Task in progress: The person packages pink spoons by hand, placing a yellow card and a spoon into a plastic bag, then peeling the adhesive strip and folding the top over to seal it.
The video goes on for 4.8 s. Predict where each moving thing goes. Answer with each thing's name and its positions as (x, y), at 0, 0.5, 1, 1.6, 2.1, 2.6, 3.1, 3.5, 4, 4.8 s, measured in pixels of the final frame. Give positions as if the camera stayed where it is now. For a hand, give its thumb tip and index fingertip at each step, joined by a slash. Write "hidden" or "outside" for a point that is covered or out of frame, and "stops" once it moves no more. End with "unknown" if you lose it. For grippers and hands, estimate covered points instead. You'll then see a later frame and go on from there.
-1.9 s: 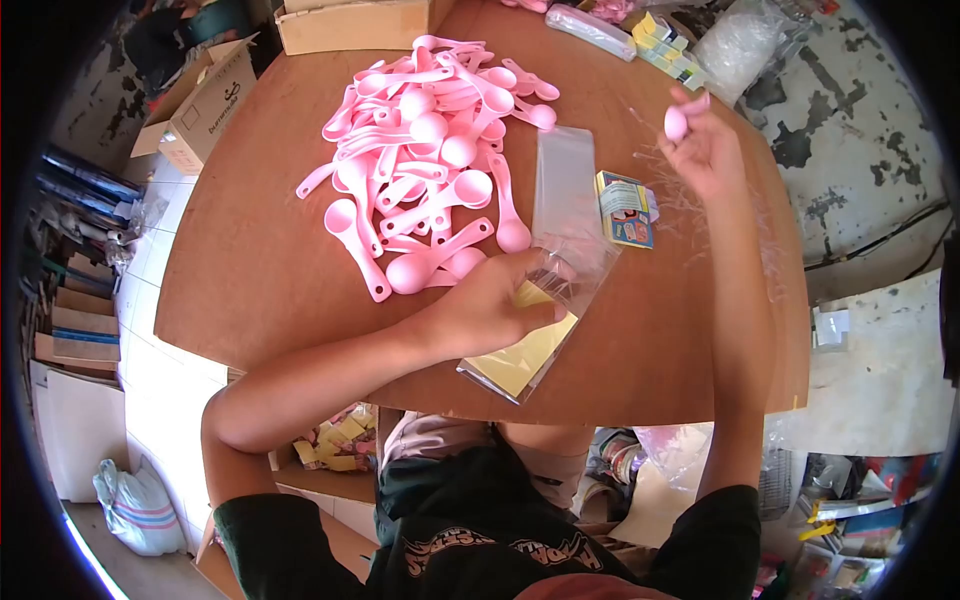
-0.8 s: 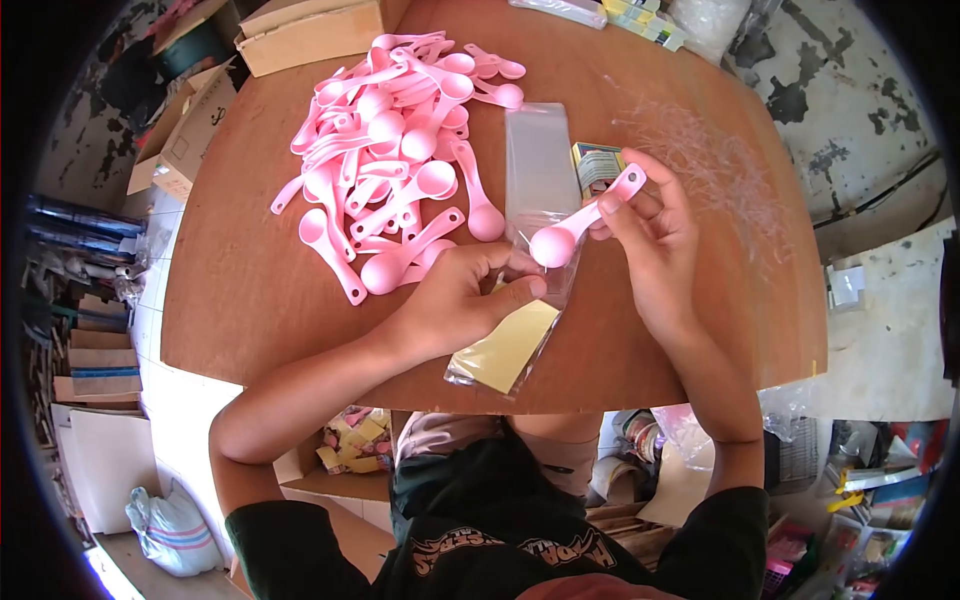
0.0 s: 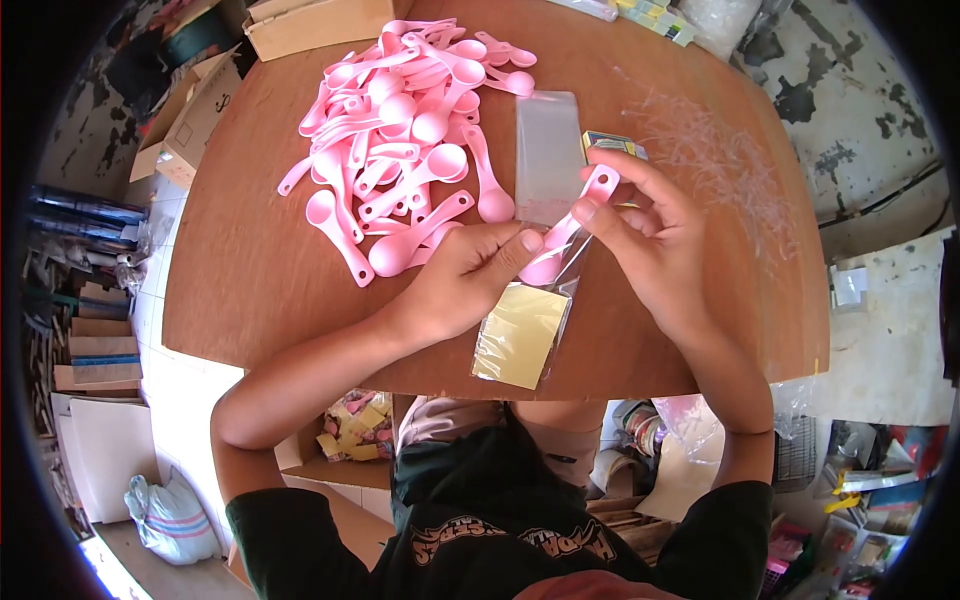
pink plastic spoon: (567, 228) (547, 266) (575, 67) (522, 288) (541, 294) (539, 291) (528, 286) (549, 230) (585, 129) (520, 265)
clear plastic bag with yellow card: (530, 307) (524, 309) (587, 81) (532, 311) (533, 331) (541, 319) (542, 300) (552, 292) (592, 132) (545, 279)
left hand: (538, 237)/(553, 257) (538, 243)/(560, 223) (512, 217)/(507, 159) (537, 249)/(553, 218) (547, 292)/(567, 243) (545, 295)/(567, 236) (545, 264)/(546, 202) (546, 261)/(540, 184) (540, 266)/(493, 142) (560, 286)/(551, 211)
right hand: (581, 208)/(588, 158) (570, 223)/(556, 202) (634, 67)/(624, 36) (581, 209)/(569, 197) (575, 249)/(588, 251) (588, 198)/(591, 202) (646, 121)/(636, 114) (628, 127)/(613, 118) (624, 132)/(628, 123) (579, 243)/(564, 229)

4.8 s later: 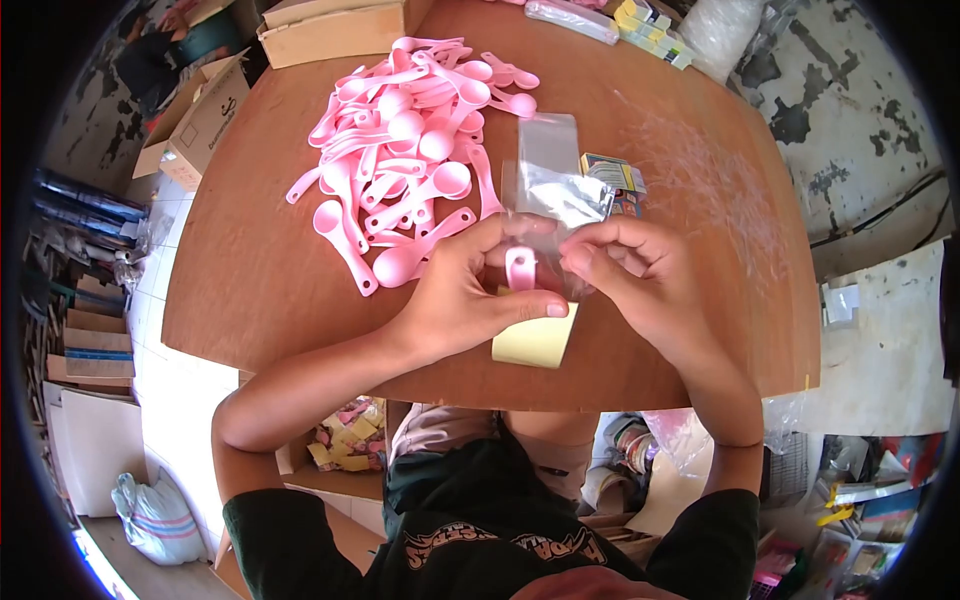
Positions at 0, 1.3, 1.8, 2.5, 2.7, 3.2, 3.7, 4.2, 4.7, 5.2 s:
pink plastic spoon: (521, 279) (535, 260) (535, 264) (532, 259) (523, 261) hidden hidden hidden hidden hidden
clear plastic bag with yellow card: (543, 292) (543, 297) (541, 304) (533, 310) (526, 316) hidden hidden hidden hidden hidden
clear plastic bag: hidden hidden hidden hidden hidden (558, 180) (558, 180) (559, 178) (544, 251) (532, 251)
left hand: (557, 299)/(551, 230) (500, 239)/(535, 227) (506, 256)/(544, 244) (523, 283)/(534, 247) (512, 302)/(532, 249) (346, 447)/(358, 429) (522, 345)/(555, 333) (506, 231)/(553, 205) (519, 243)/(539, 234) (537, 218)/(541, 215)
right hand: (576, 260)/(562, 246) (600, 255)/(585, 253) (602, 264)/(582, 258) (573, 295)/(578, 269) (586, 301)/(591, 271) (591, 232)/(591, 222) (576, 226)/(583, 229) (584, 212)/(591, 219) (594, 238)/(600, 233) (634, 227)/(630, 209)

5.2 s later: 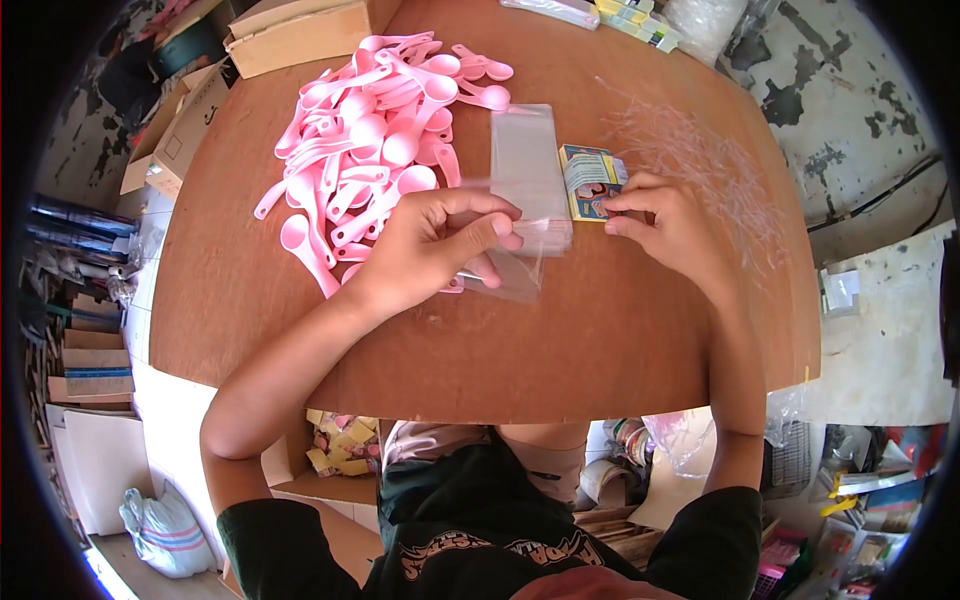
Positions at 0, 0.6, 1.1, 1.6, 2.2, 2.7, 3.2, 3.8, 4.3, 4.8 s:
clear plastic bag: (502, 258) (522, 270) (528, 288) (509, 310) (508, 304) (509, 313) (512, 298) (516, 290) (508, 306) (515, 291)
yellow card: (591, 183) (585, 183) (583, 204) (546, 247) (535, 253) (531, 264) (507, 299) (500, 296) (494, 322) (508, 310)
left hand: (505, 223)/(511, 218) (518, 258)/(519, 259) (526, 279)/(521, 282) (533, 280)/(525, 285) (523, 255)/(532, 249) (528, 265)/(536, 245) (532, 262)/(545, 236) (600, 218)/(603, 207) (533, 295)/(540, 255) (536, 289)/(538, 254)
right hand: (617, 223)/(612, 204) (644, 190)/(635, 183) (649, 204)/(638, 189) (596, 230)/(591, 219) (586, 237)/(584, 226) (584, 240)/(583, 228) (554, 277)/(549, 264) (568, 274)/(555, 253) (578, 252)/(564, 242) (481, 61)/(476, 46)

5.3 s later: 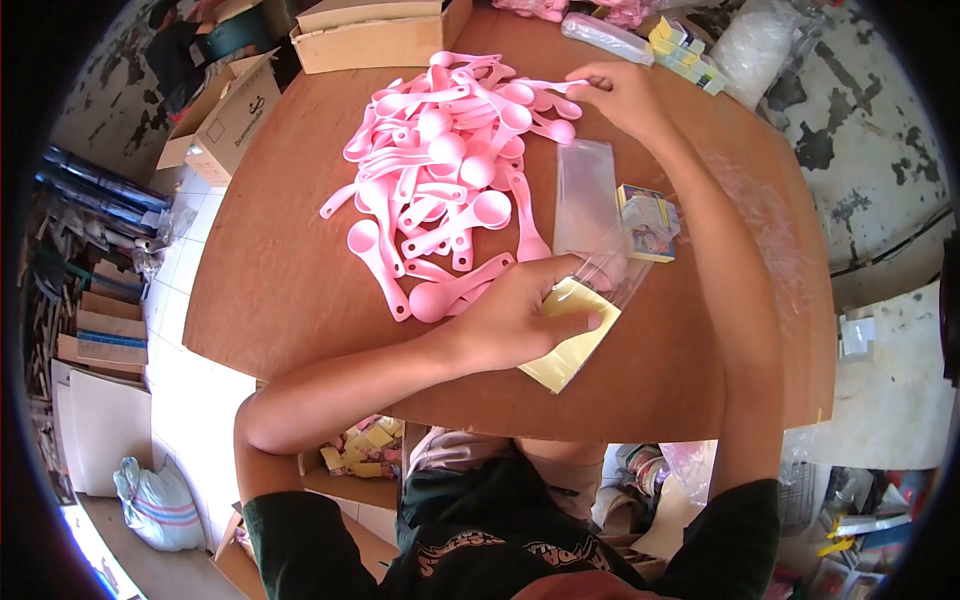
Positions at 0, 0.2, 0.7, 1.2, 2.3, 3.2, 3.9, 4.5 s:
clear plastic bag: (582, 318) (579, 316) (593, 322) (583, 330) (580, 358) (557, 364) (565, 348) (697, 154)
yellow card: (570, 336) (566, 334) (573, 346) (563, 352) (551, 386) (531, 389) (540, 377) (686, 168)
pink plastic spoon: (559, 85) (632, 96) (697, 232) (691, 270) (661, 304) (599, 324) (590, 317) (698, 147)
left hand: (600, 321)/(602, 292) (596, 320)/(599, 288) (599, 337)/(607, 304) (593, 345)/(605, 305) (607, 353)/(617, 309) (592, 306)/(606, 296) (577, 280)/(591, 266) (575, 284)/(595, 256)
right hand: (571, 92)/(569, 77) (671, 94)/(662, 90) (742, 217)/(720, 206) (730, 236)/(707, 227) (690, 263)/(692, 256) (636, 273)/(638, 269) (644, 280)/(638, 250) (764, 119)/(764, 95)

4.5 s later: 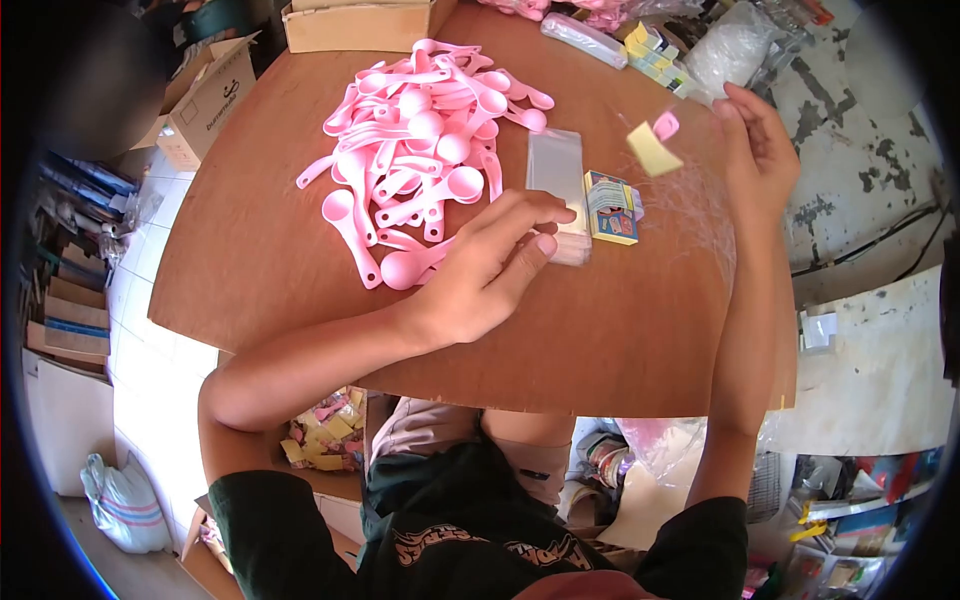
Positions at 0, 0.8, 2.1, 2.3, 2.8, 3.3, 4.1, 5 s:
clear plastic bag: (663, 138) (538, 330) (568, 288) (569, 279) (617, 205) (573, 286) (574, 296) (574, 288)
yellow card: (653, 150) (518, 362) (553, 324) (557, 322) (631, 202) (566, 317) (570, 315) (571, 303)
pink plastic spoon: (665, 127) (559, 305) (556, 283) (559, 283) (603, 205) (562, 267) (557, 262) (562, 243)
left hand: (547, 245)/(565, 221) (565, 285)/(579, 244) (564, 260)/(570, 205) (567, 263)/(571, 199) (576, 281)/(554, 160) (567, 260)/(577, 232) (541, 246)/(569, 243) (547, 274)/(566, 231)
right hand: (727, 109)/(729, 89) (591, 253)/(597, 243) (737, 206)/(736, 200) (705, 204)/(700, 187) (642, 220)/(643, 208) (607, 253)/(594, 241) (618, 267)/(604, 261) (605, 279)/(609, 241)

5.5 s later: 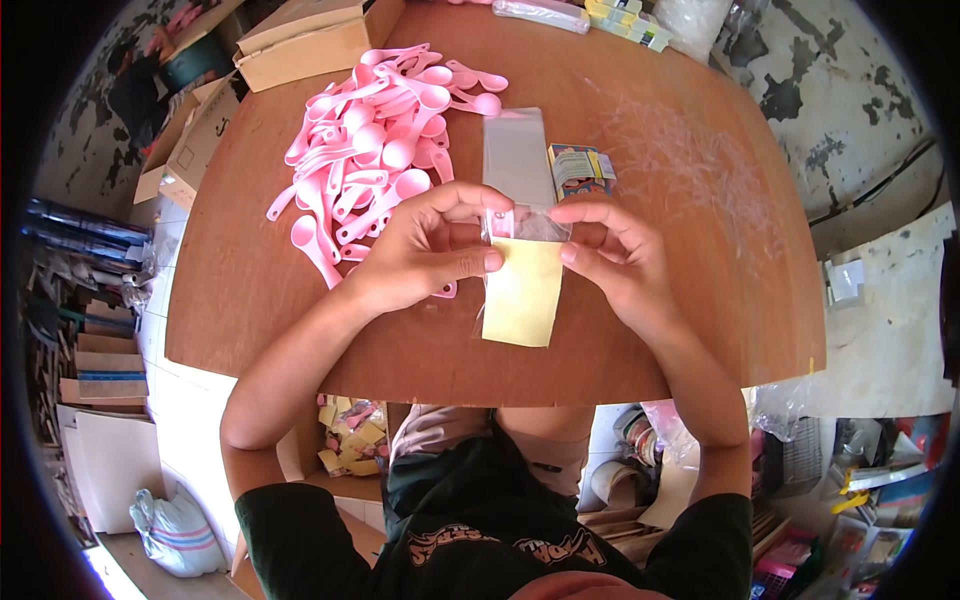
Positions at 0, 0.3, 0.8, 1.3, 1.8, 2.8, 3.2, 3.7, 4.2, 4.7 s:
clear plastic bag: (523, 276) (442, 453) hidden hidden hidden hidden hidden hidden hidden hidden
yellow card: (522, 292) (419, 445) hidden hidden hidden hidden hidden hidden hidden hidden
clear plastic bag: hidden (522, 173) (522, 173) (522, 173) (505, 177) (496, 208) (493, 206) (507, 243) (498, 253) (499, 256)
yellow card: hidden (577, 165) (577, 165) (577, 165) (577, 165) (577, 165) (572, 178) (581, 181) (566, 189) (552, 196)
left hand: (493, 258)/(511, 211) (389, 432)/(413, 429) (397, 485)/(415, 461) (488, 229)/(505, 220) (465, 226)/(477, 217) (479, 212)/(481, 191) (473, 204)/(473, 171) (489, 237)/(492, 193) (487, 244)/(496, 191) (484, 242)/(490, 186)
right hand: (565, 248)/(558, 213) (588, 224)/(579, 200) (537, 221)/(539, 208) (531, 221)/(541, 212) (520, 217)/(525, 216) (591, 215)/(588, 197) (599, 197)/(595, 188) (629, 167)/(626, 161) (608, 174)/(602, 172) (597, 174)/(587, 175)

